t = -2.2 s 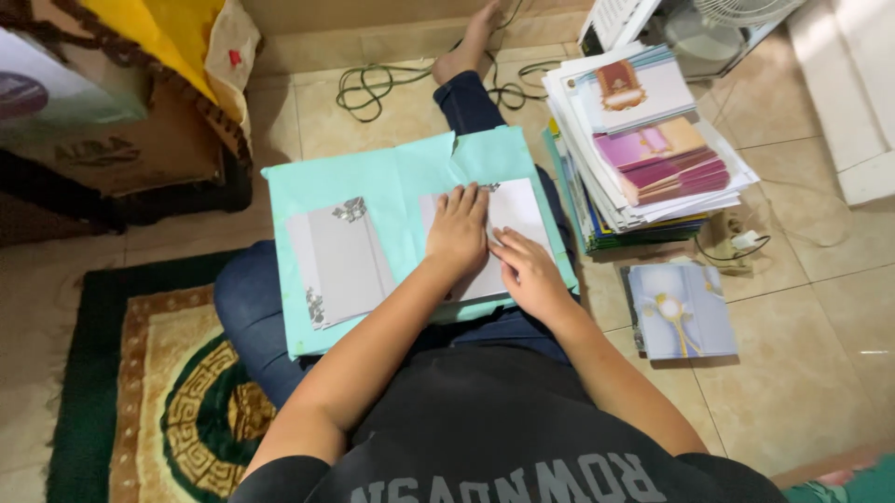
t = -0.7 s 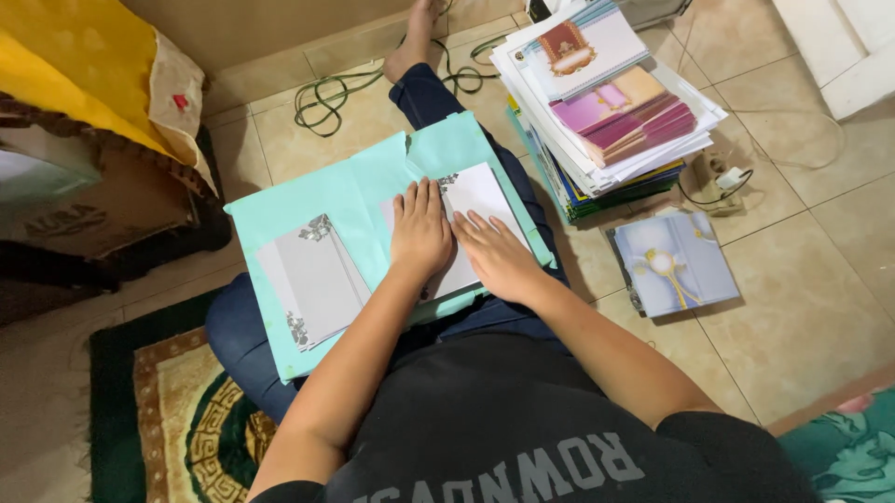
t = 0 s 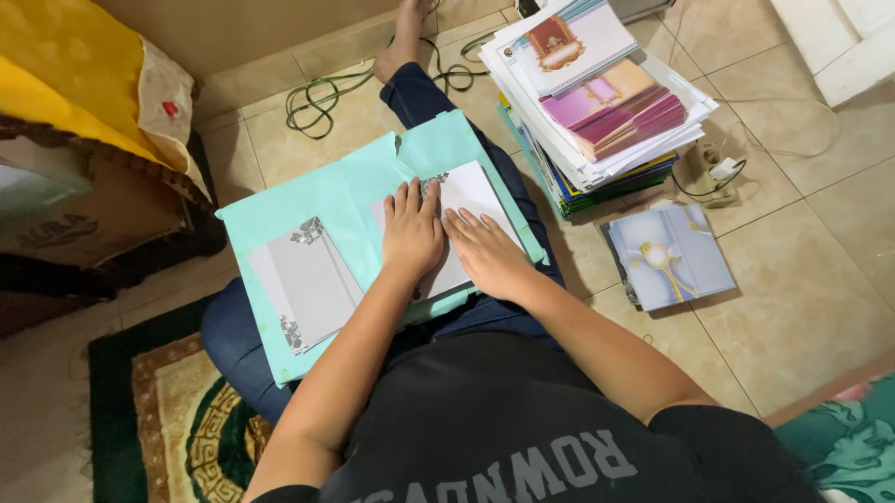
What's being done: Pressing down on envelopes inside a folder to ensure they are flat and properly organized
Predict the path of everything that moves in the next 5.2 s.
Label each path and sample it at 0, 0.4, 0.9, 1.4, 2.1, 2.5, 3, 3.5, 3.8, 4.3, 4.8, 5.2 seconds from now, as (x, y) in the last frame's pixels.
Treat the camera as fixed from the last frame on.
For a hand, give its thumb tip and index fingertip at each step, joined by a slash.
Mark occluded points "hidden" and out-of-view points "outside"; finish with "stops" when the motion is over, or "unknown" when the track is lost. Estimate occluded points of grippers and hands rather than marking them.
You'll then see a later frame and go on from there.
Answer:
right hand: (462, 252)/(441, 219) (449, 226)/(431, 196) (442, 215)/(425, 186) (466, 265)/(445, 236) (468, 264)/(443, 236) (448, 210)/(425, 182) (466, 259)/(449, 227) (456, 239)/(446, 206) (465, 252)/(443, 224) (466, 253)/(443, 225) (441, 216)/(427, 184) (468, 262)/(450, 230)

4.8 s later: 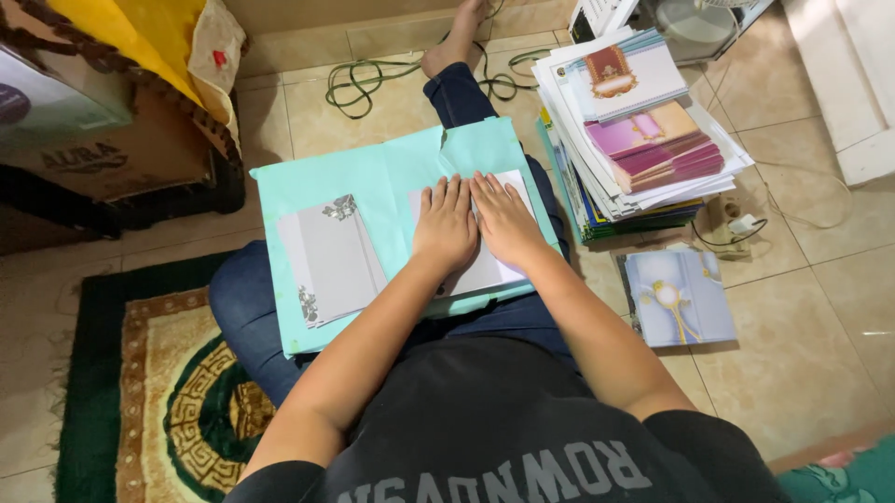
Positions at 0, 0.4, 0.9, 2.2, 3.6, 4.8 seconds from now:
grey floral-corner invitation card: (446, 239) (448, 239) (449, 238) (331, 258) stops
left hand: (471, 214)/(468, 183) (475, 210)/(468, 179) (479, 223)/(476, 190) (353, 304)/(369, 265) (485, 246)/(487, 211) (482, 244)/(482, 210)
right hand: (479, 216)/(470, 183) (498, 266)/(485, 232) (497, 250)/(486, 216) (503, 235)/(491, 221) (493, 238)/(491, 220) (593, 245)/(584, 231)

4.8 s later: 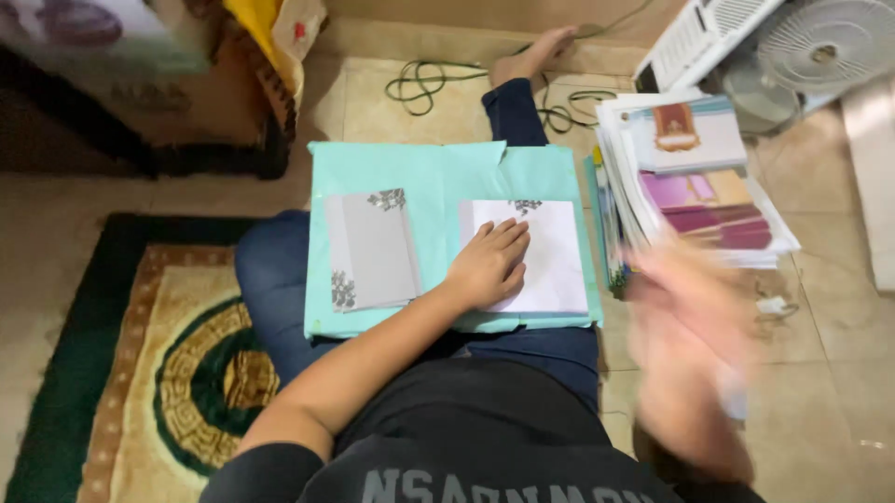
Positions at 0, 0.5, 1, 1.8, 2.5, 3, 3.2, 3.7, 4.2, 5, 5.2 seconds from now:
grey floral-corner invitation card, white inside: (523, 256) (523, 256) (523, 256) (523, 256) (528, 256) (529, 260) (530, 257) (522, 258) (501, 258) stops
left hand: (523, 270)/(529, 236) (522, 271)/(530, 237) (521, 271)/(529, 240) (535, 280)/(544, 251) (532, 288)/(538, 253) (536, 252)/(532, 236) (537, 254)/(533, 240) (535, 260)/(527, 242) (524, 264)/(526, 228) (511, 244)/(516, 211) (512, 246)/(516, 211)

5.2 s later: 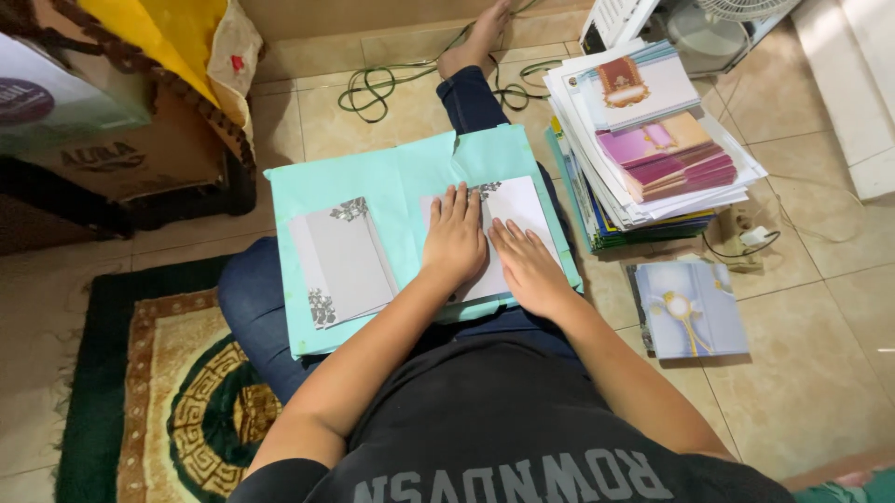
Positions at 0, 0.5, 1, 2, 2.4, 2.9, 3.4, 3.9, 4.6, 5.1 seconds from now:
right hand: (505, 264)/(488, 230) (499, 256)/(484, 224) (485, 229)/(479, 197) (498, 267)/(487, 233) (484, 237)/(479, 201) (495, 269)/(492, 230) (489, 249)/(487, 212) (487, 235)/(484, 200) (500, 244)/(486, 210) (503, 262)/(492, 226)

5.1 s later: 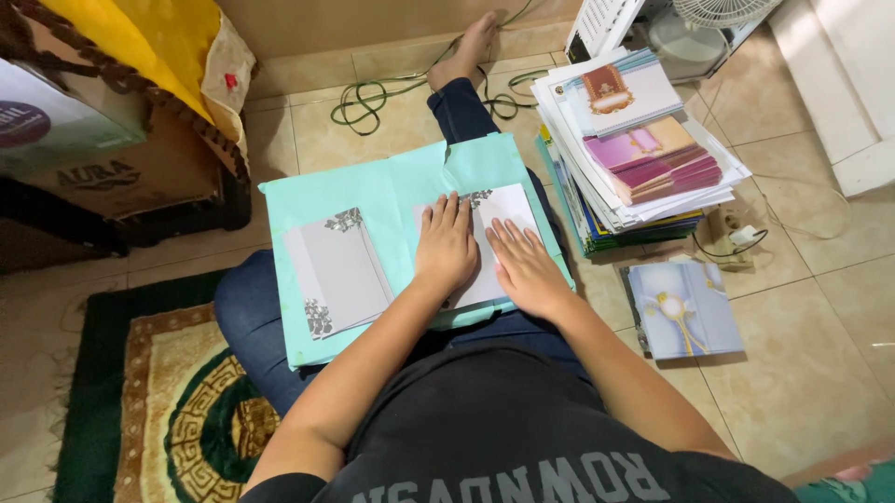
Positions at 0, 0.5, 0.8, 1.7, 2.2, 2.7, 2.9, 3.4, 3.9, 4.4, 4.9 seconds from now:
right hand: (497, 265)/(485, 231) (481, 226)/(472, 194) (499, 268)/(480, 235) (502, 273)/(480, 242) (486, 240)/(474, 209) (498, 269)/(484, 236) (491, 241)/(477, 210) (498, 266)/(484, 231) (489, 246)/(477, 213) (488, 235)/(476, 203) (498, 276)/(486, 239)

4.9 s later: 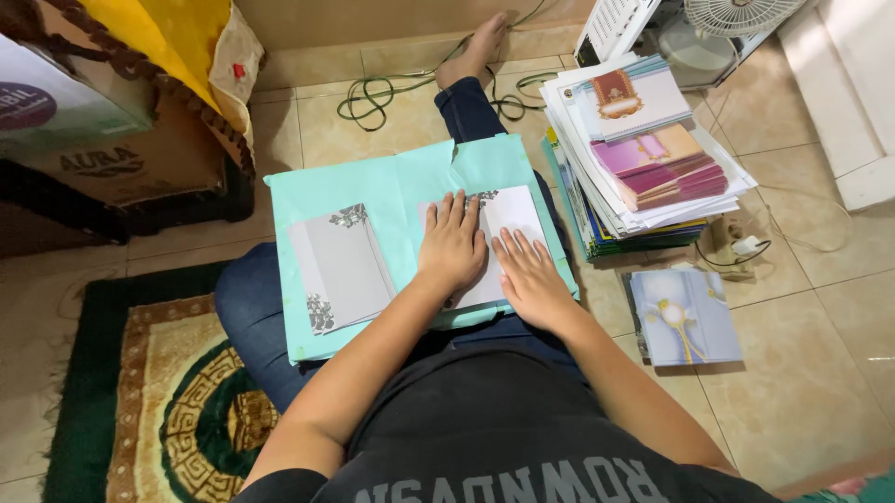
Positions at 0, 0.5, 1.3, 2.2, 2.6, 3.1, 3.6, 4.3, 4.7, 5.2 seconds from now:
left hand: (482, 233)/(474, 201) (481, 233)/(474, 201) (480, 233)/(473, 201) (480, 234)/(478, 203) (480, 234)/(479, 202) (479, 232)/(475, 202) (479, 234)/(474, 201) (480, 233)/(474, 202) (481, 226)/(479, 196) (484, 254)/(483, 220)
right hand: (503, 277)/(492, 240) (486, 226)/(478, 195) (493, 235)/(474, 206) (495, 247)/(484, 214) (504, 276)/(492, 240) (496, 250)/(484, 218) (494, 243)/(483, 211) (500, 264)/(488, 229) (501, 279)/(487, 244) (498, 267)/(491, 233)

